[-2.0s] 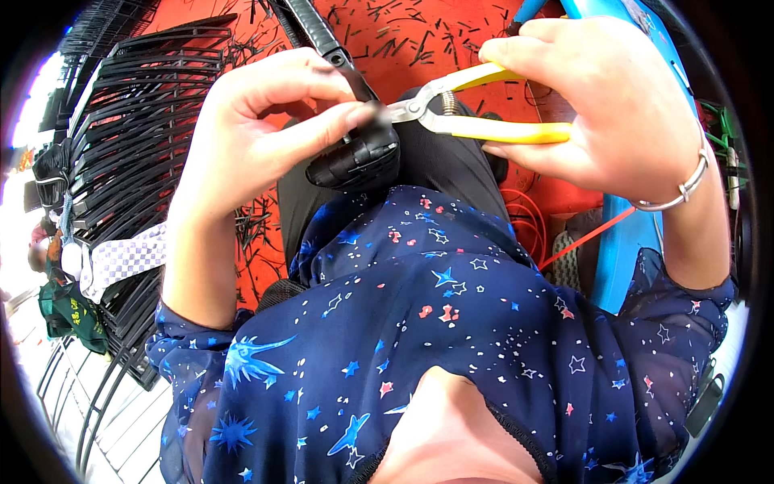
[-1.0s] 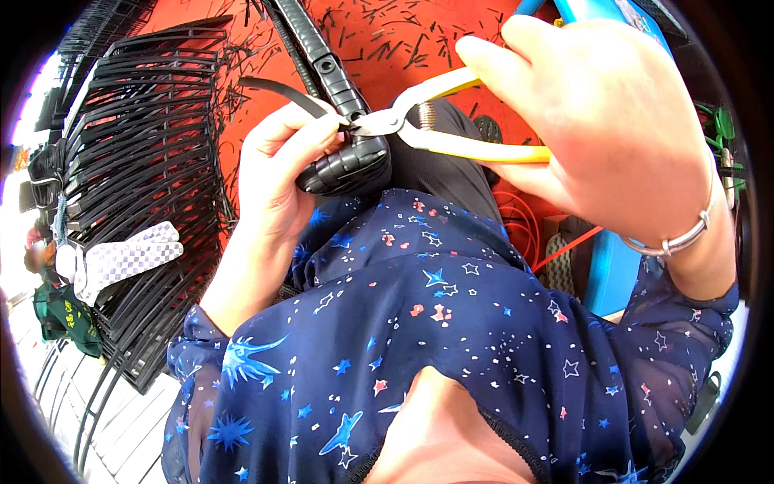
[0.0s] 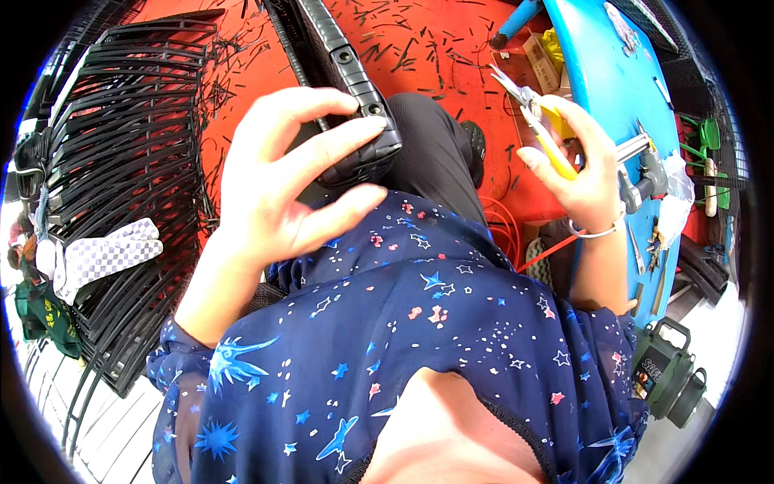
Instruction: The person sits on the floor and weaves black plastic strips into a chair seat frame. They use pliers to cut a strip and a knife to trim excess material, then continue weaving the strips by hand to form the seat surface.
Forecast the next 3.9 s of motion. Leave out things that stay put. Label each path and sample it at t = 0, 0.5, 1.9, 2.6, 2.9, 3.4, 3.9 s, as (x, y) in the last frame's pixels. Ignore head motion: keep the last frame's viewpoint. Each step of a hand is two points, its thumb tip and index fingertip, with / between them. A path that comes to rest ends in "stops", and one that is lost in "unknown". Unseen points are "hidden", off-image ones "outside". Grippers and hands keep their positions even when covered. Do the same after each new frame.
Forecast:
yellow-handled cutting pliers: (542, 121) (547, 139) (620, 100) stops
black woven chair panel: (339, 79) (335, 82) (433, 106) (387, 62) (341, 47) (276, 83) (261, 26)
left hand: (359, 172)/(369, 120) (361, 179)/(358, 117) (290, 233)/(300, 213) (246, 279)/(261, 253) (367, 214)/(348, 144) (307, 131)/(273, 98) outside
right hand: (522, 152)/(543, 101) (515, 156)/(530, 125) (493, 128)/(496, 89) (458, 180)/(451, 143) (393, 203)/(388, 131) (377, 204)/(373, 183) (345, 161)/(343, 161)

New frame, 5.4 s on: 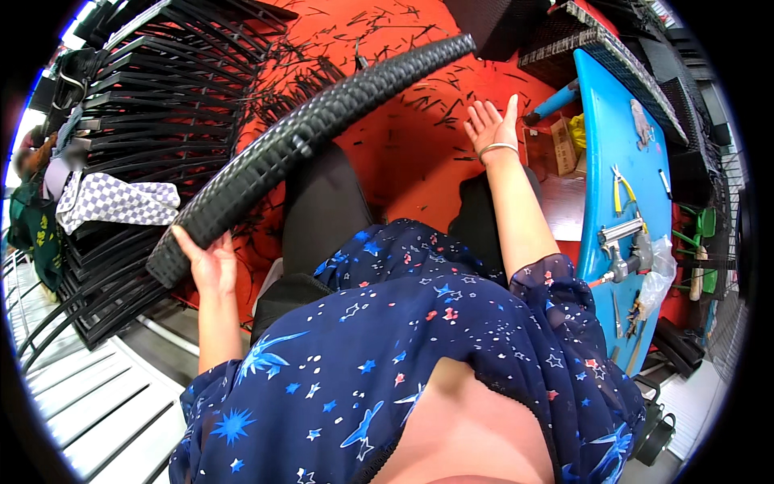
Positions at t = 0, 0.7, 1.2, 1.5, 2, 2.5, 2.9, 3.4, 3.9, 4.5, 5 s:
black woven chair panel: (302, 131) (296, 142) (329, 110) (336, 57) (310, 75) (305, 96) (329, 102) (338, 130) (359, 142) (304, 136) (277, 148)
left hand: (174, 230)/(196, 209) (180, 247)/(196, 224) (119, 131)/(136, 119) (155, 45)/(161, 50) (141, 80)/(161, 80) (178, 104)/(205, 87) (226, 35)/(247, 30) (196, 67)/(218, 56) (297, 165)/(317, 176) (186, 128)/(209, 135) (157, 161)/(180, 168)
right hand: (515, 97)/(482, 101) (474, 59)/(475, 59) (558, 161)/(570, 145) (541, 69)/(553, 51) (496, 26)/(496, 22) (502, 114)/(517, 97) (431, 255)/(466, 206) (411, 268)/(420, 213) (384, 266)/(386, 238) (370, 234)/(370, 209) (427, 139)/(434, 145)

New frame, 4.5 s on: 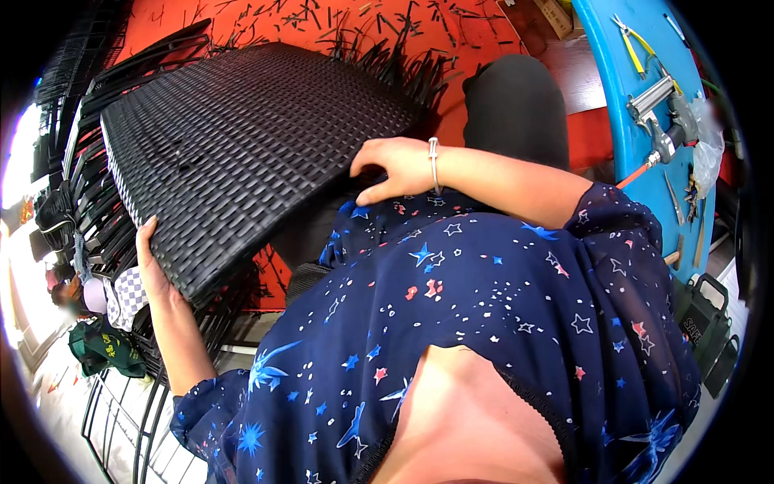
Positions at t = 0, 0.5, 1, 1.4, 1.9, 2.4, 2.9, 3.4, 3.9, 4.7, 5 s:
black woven chair panel: (248, 151) (244, 164) (275, 166) (272, 177) (264, 46) (300, 33) (264, 84) (255, 81) (246, 101) (280, 126) (276, 122)
left hand: (151, 219)/(174, 203) (153, 250)/(176, 236) (150, 299)/(162, 290) (136, 342)/(143, 329) (68, 239)/(72, 222) (131, 169)/(154, 138) (277, 54)/(308, 55) (184, 106)/(201, 108) (174, 172)/(190, 163) (244, 194)/(269, 180) (191, 219)/(193, 221)
right hand: (364, 202)/(356, 174) (389, 62)/(402, 63) (424, 52)/(455, 63) (412, 73)/(426, 94) outside outside (370, 47)/(403, 65) (416, 70)/(406, 73) outside/(333, 2) (586, 96)/(552, 105) (571, 86)/(537, 96)

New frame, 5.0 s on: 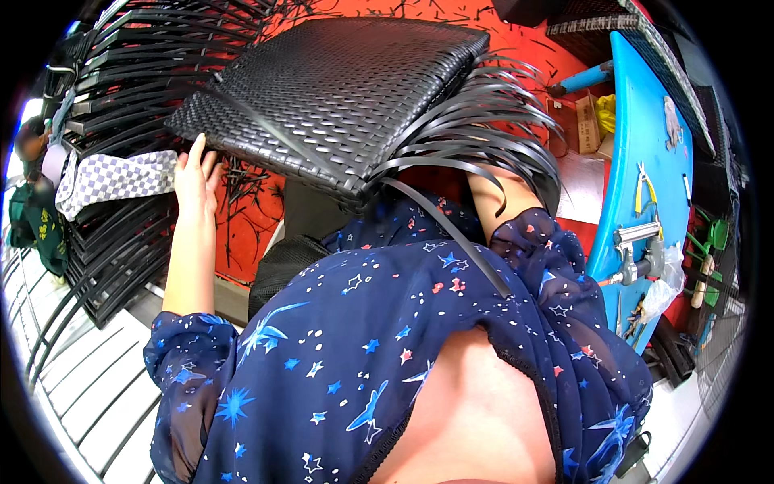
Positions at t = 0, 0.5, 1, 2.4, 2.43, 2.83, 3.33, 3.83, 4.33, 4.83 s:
black woven chair panel: (339, 97) (338, 102) (339, 32) (375, 62) (377, 65) (395, 81) (417, 80) (420, 50) (395, 91) (392, 105)
left hand: (201, 135)/(196, 141) (317, 180)/(311, 136) (296, 97)/(277, 67) (342, 162)/(373, 142) (338, 180)/(360, 158) (319, 230)/(334, 212) (245, 47)/(213, 49) (285, 94)/(289, 108) (277, 120)/(279, 117) (316, 100)/(305, 83)
right hand: (581, 198)/(550, 194) (557, 148)/(525, 145) outside (504, 127)/(506, 102) (508, 132)/(509, 108) (539, 160)/(537, 131) (496, 161)/(520, 133) (491, 198)/(497, 173) (471, 151)/(474, 161) (465, 145)/(468, 154)

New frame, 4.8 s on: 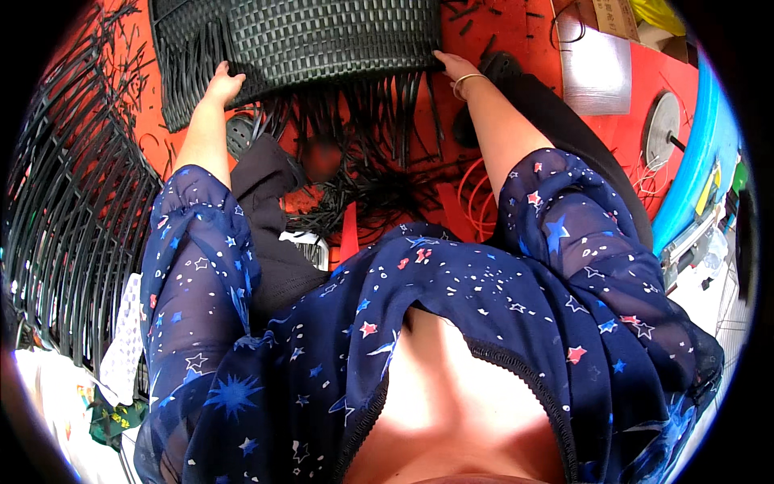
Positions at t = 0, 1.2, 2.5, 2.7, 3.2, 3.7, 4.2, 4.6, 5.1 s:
black woven chair panel: (327, 36) (327, 51) (340, 98) (342, 89) (355, 79) (332, 84) (335, 94) (336, 94) (320, 94)
slim metal knife: (647, 227) (647, 227) hidden hidden hidden (657, 113) (400, 34) (393, 36) (384, 35)
left hand: (242, 72)/(223, 60) (204, 69)/(187, 100) (221, 131)/(207, 103) (223, 130)/(211, 104) (233, 133)/(221, 107) (243, 150)/(223, 127) (252, 165)/(226, 139) stops
right hand: (432, 49)/(440, 54) (511, 57)/(518, 45) (643, 122)/(644, 122) (655, 127)/(655, 128) (639, 213)/(644, 214) (659, 115)/(654, 99) (410, 27)/(442, 22) (398, 34)/(418, 28) (373, 24)/(404, 33)

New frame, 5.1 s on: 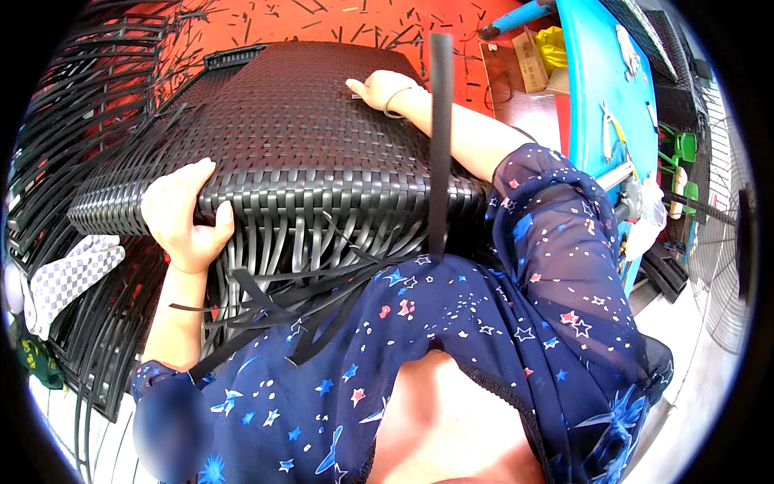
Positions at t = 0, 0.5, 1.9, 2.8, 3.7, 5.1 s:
black woven chair panel: (296, 139) (302, 146) (260, 142) (256, 145) (222, 139) (259, 138)
slim metal knife: (357, 96) hidden (339, 90) (355, 77) (282, 94) (309, 91)
left hand: (229, 197)/(210, 163) (225, 212)/(198, 179) (256, 195)/(229, 166) (260, 194)/(229, 170) (265, 196)/(237, 171) (264, 189)/(237, 165)
right hand: (348, 86)/(374, 98) (352, 88)/(367, 100) (343, 87)/(355, 93) (382, 63)/(404, 67) (295, 90)/(304, 95) (334, 96)/(355, 84)

